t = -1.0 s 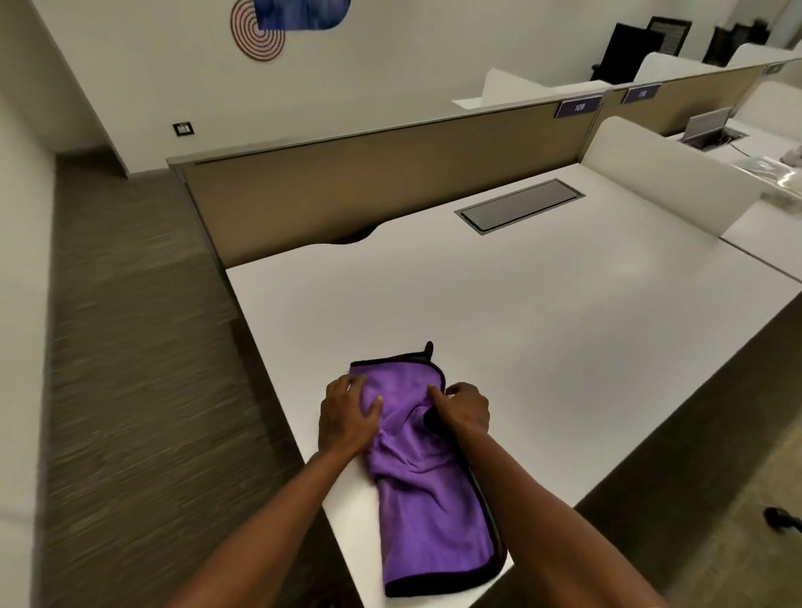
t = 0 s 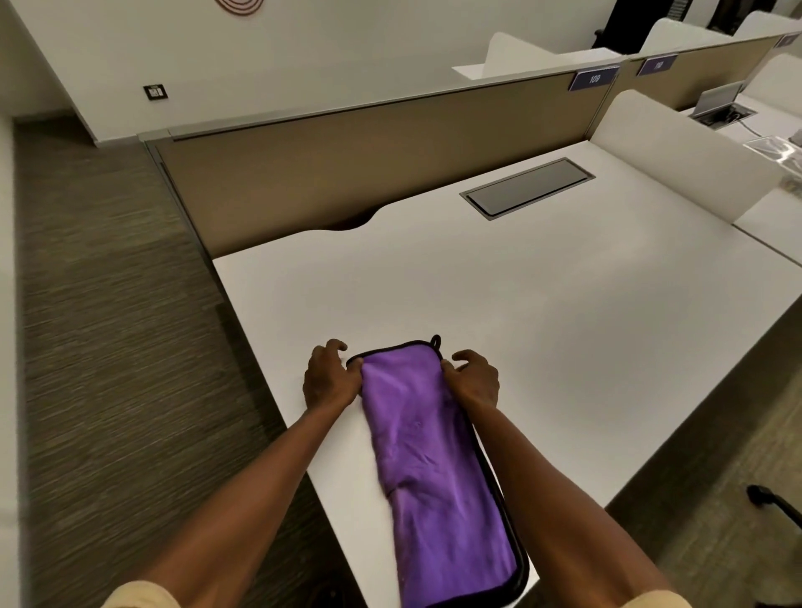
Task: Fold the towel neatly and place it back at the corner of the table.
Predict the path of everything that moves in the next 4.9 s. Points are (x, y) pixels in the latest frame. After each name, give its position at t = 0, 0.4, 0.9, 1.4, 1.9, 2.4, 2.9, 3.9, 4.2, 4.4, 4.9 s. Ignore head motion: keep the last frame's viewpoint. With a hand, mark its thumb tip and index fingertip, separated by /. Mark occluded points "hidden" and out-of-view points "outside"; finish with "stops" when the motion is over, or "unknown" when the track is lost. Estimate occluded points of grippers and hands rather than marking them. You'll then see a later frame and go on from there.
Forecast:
purple towel with black trim: (439, 476) (438, 480) (443, 486) (447, 457) (452, 435) (441, 447) (442, 450) (482, 457) (469, 469) (468, 465) (456, 467)
left hand: (360, 361)/(347, 353) (397, 427)/(352, 393) (387, 429)/(381, 424) (398, 409)/(368, 348) (384, 411)/(406, 364) (380, 419)/(397, 387) (371, 410)/(390, 385) (460, 434)/(455, 373) (476, 410)/(484, 360) (460, 408)/(475, 389) (446, 418)/(474, 417)
right hand: (444, 364)/(451, 363) (452, 419)/(466, 425) (474, 408)/(478, 412) (504, 399)/(512, 381) (510, 419)/(507, 381) (510, 427)/(504, 391) (508, 422)/(498, 389) (496, 405)/(479, 367) (481, 402)/(479, 366) (516, 389)/(524, 368) (498, 440)/(487, 398)

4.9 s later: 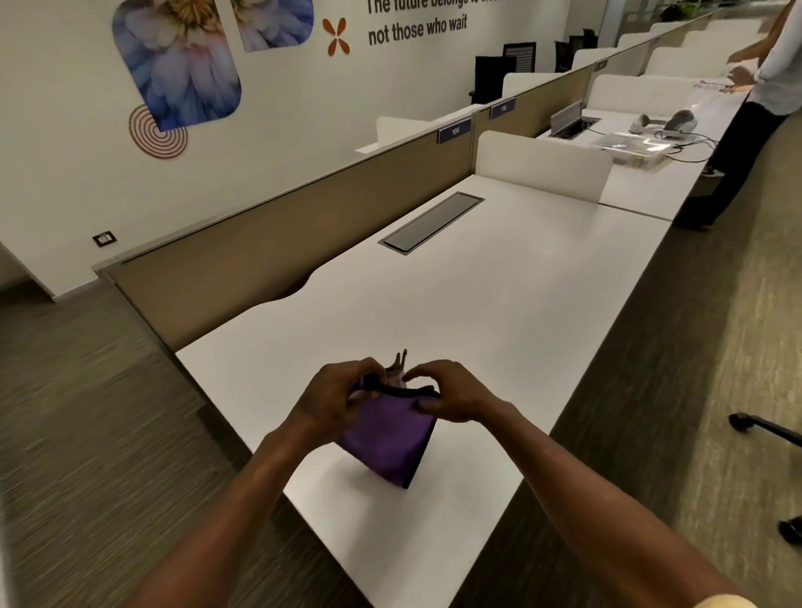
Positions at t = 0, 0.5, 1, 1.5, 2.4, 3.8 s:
purple towel with black trim: (388, 432) (388, 425) (385, 416) (374, 426) (313, 382) (226, 362)
left hand: (365, 393)/(381, 383) (349, 395)/(373, 389) (342, 375)/(352, 371) (332, 373)/(348, 365) (268, 374)/(248, 356) (194, 367)/(180, 361)
right hand: (421, 405)/(407, 377) (426, 395)/(415, 391) (430, 383)/(420, 374) (419, 386)/(404, 383) (327, 327)/(314, 336) (248, 345)/(256, 331)

